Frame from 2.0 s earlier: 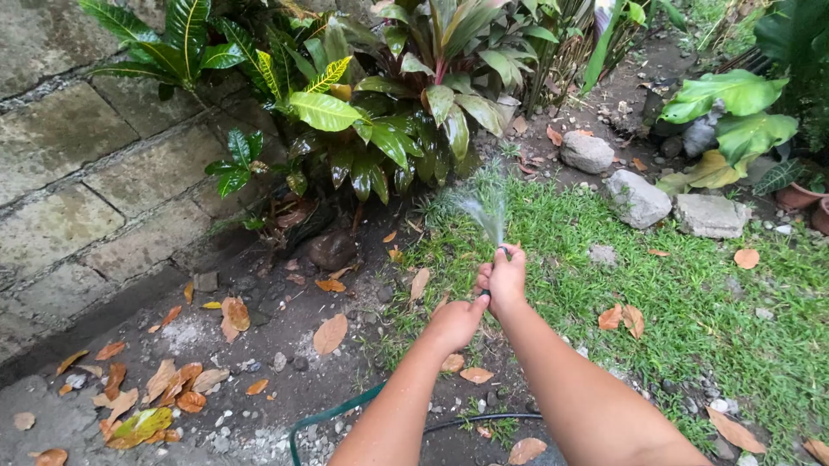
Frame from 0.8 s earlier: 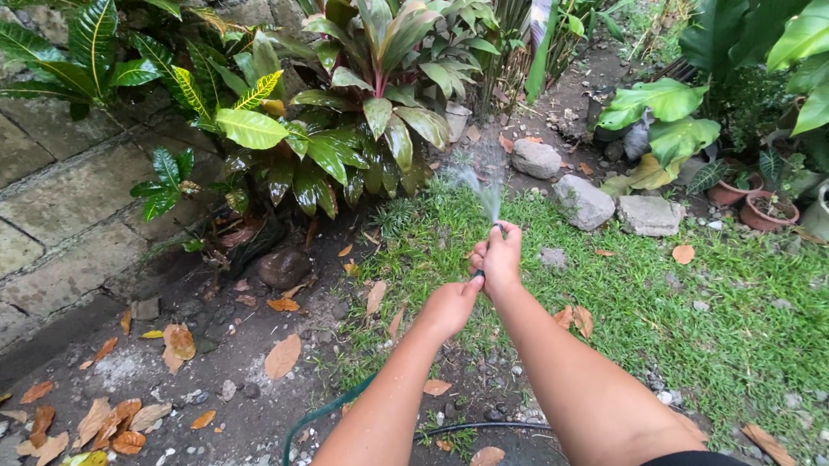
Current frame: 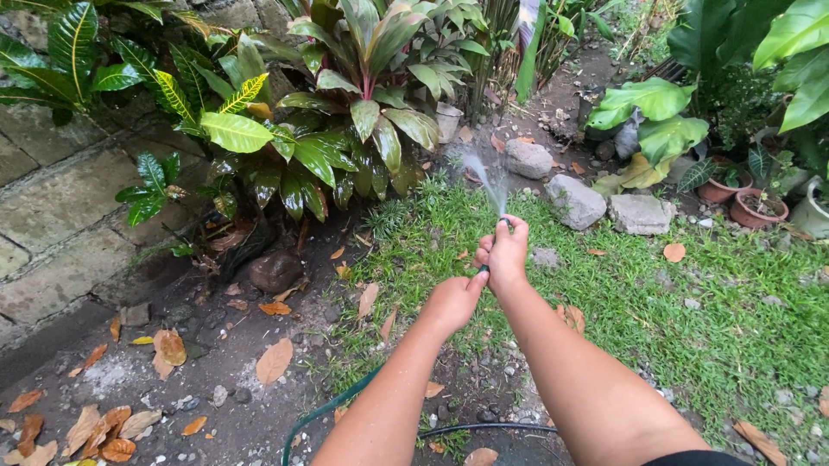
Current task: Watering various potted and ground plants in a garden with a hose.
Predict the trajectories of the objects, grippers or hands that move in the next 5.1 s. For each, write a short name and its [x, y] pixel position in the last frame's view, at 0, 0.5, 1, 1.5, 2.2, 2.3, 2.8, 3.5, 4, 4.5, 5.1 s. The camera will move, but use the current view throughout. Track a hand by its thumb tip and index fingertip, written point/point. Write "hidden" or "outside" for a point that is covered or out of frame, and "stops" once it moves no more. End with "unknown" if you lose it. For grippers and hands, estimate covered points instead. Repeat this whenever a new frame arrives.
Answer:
green garden hose: [483, 269] [483, 263] [468, 259] [429, 248] [403, 161] [406, 142] [409, 96] [393, 88] [379, 105] [391, 110] [436, 103]
left hand: [485, 275]/[473, 305] [483, 268]/[471, 299] [469, 264]/[457, 296] [430, 254]/[419, 288] [403, 166]/[406, 205] [404, 146]/[411, 186] [405, 99]/[418, 140] [391, 93]/[404, 134] [380, 111]/[394, 148] [389, 115]/[400, 154] [434, 109]/[443, 149]
right hand: [503, 221]/[500, 219] [501, 213]/[498, 210] [483, 207]/[481, 205] [439, 196]/[439, 194] [396, 107]/[400, 103] [396, 87]/[399, 85] [404, 24]/[408, 22] [381, 22]/[383, 20] [356, 39]/[360, 37] [380, 49]/[383, 46] [426, 35]/[430, 35]

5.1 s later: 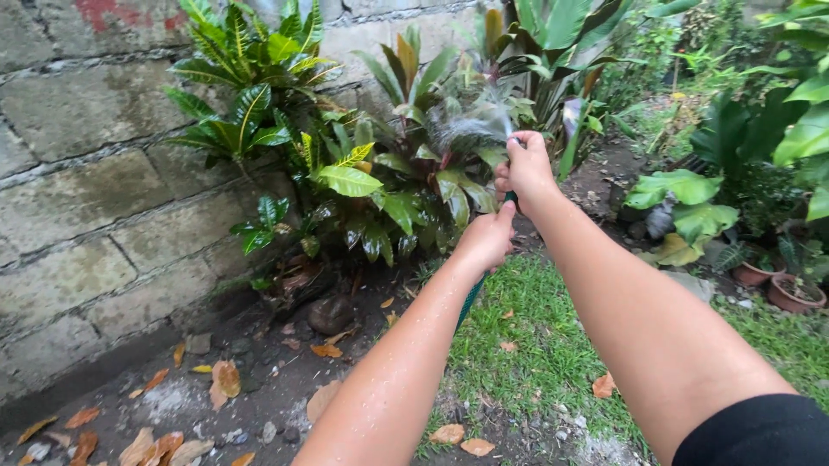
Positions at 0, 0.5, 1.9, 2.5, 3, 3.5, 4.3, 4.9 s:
green garden hose: [510, 197] [548, 224] [521, 163] [517, 211] [503, 225] [471, 245] [475, 259] [564, 290]
left hand: [510, 203]/[511, 238] [548, 228]/[542, 263] [525, 168]/[525, 208] [519, 215]/[518, 251] [505, 231]/[504, 263] [474, 250]/[475, 283] [477, 263]/[473, 295] [565, 299]/[556, 334]
right hand: [508, 141]/[510, 141] [557, 162]/[558, 162] [518, 92]/[517, 90] [513, 156]/[514, 153] [493, 175]/[493, 172] [456, 195]/[456, 194] [470, 207]/[472, 205] [567, 225]/[571, 221]

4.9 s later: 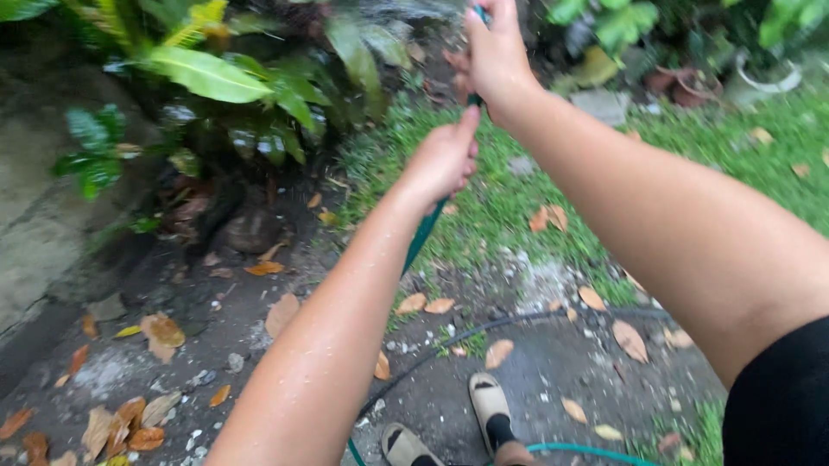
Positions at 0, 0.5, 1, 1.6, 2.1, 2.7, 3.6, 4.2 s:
green garden hose: [474, 101] [534, 81] [579, 55] [555, 23] outside outside outside outside
left hand: [475, 110]/[473, 153] [544, 89]/[539, 137] [599, 59]/[585, 110] [568, 24]/[562, 66] outside/[543, 28] outside/[555, 2] outside outside
right hand: [467, 13]/[471, 9] [510, 31]/[515, 40] [551, 14]/[560, 23] outside outside outside outside outside

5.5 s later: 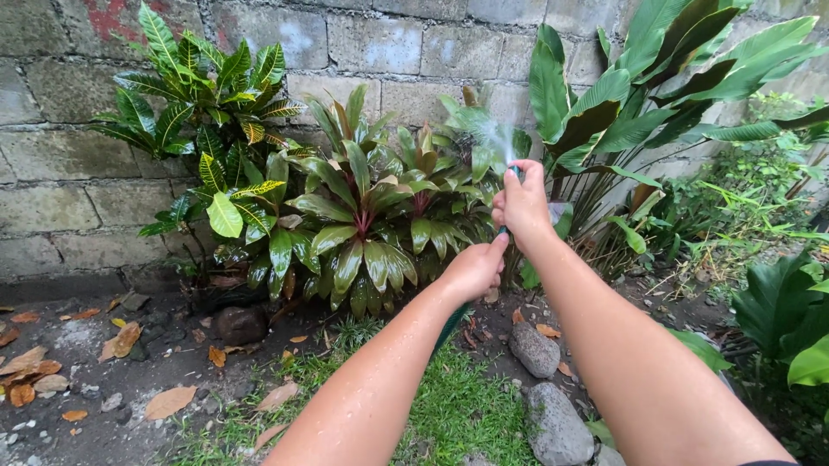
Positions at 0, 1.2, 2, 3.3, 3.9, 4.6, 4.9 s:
green garden hose: [504, 232] [490, 276] [510, 327] [496, 382] [487, 382] [492, 385] [521, 395]
left hand: [505, 235]/[498, 272] [491, 281]/[490, 316] [510, 332]/[502, 366] [497, 388]/[489, 422] [488, 386]/[482, 421] [493, 387]/[484, 420] [521, 402]/[506, 432]
right hand: [507, 172]/[510, 167] [485, 222]/[489, 217] [516, 273]/[519, 269] [503, 328]/[504, 324] [489, 329]/[489, 325] [497, 331]/[499, 326] [533, 343]/[535, 338]

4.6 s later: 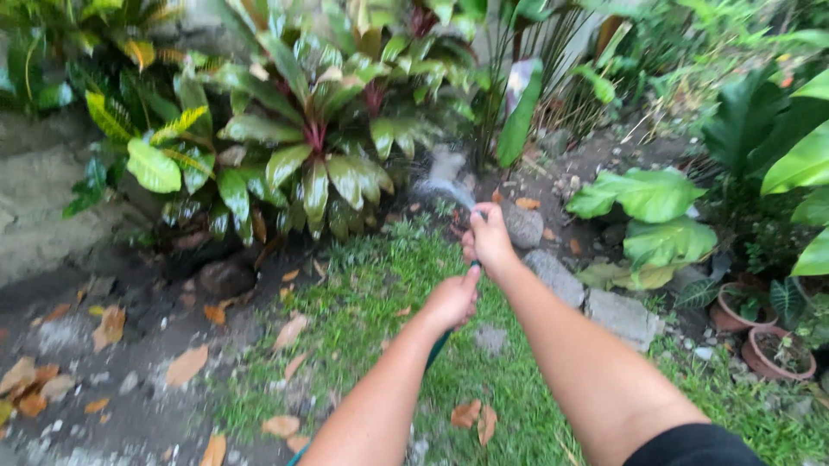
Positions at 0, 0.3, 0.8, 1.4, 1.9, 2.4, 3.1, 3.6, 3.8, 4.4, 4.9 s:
green garden hose: [475, 265] [504, 268] [527, 276] [523, 278] [524, 277] [522, 270] [513, 267] [503, 269] [503, 269] [515, 262] [523, 273]
left hand: [477, 267]/[474, 298] [505, 274]/[495, 303] [529, 283]/[518, 313] [525, 284]/[514, 315] [524, 282]/[514, 313] [523, 275]/[513, 302] [515, 271]/[506, 298] [506, 273]/[495, 304] [505, 272]/[495, 305] [517, 266]/[505, 293] [524, 276]/[510, 304]
right hand: [472, 215]/[474, 210] [509, 218]/[511, 213] [538, 226]/[539, 221] [534, 227]/[534, 222] [532, 225]/[533, 220] [534, 215]/[536, 209] [523, 211]/[526, 204] [512, 214]/[513, 208] [511, 215]/[511, 209] [530, 205]/[533, 198] [539, 218]/[542, 211]

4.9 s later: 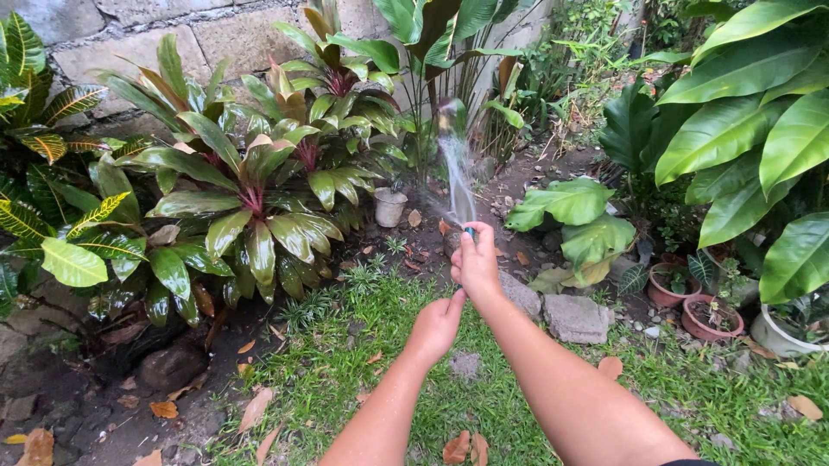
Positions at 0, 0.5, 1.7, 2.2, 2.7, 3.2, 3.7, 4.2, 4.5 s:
green garden hose: [461, 289] [458, 280] [435, 227] [442, 253] [471, 293] [486, 319] [488, 318] [490, 311] [492, 307]
left hand: [462, 292]/[456, 321] [460, 284]/[454, 311] [435, 230]/[434, 266] [441, 258]/[441, 294] [472, 296]/[465, 326] [488, 323]/[477, 351] [490, 322]/[482, 347] [494, 315]/[483, 344] [494, 311]/[484, 342]
right hand: [464, 235]/[465, 228] [462, 224]/[465, 218] [432, 168]/[433, 161] [435, 201]/[437, 195] [476, 239]/[476, 234] [490, 269]/[488, 265] [491, 269]/[489, 265] [497, 260]/[496, 257] [497, 256]/[496, 254]

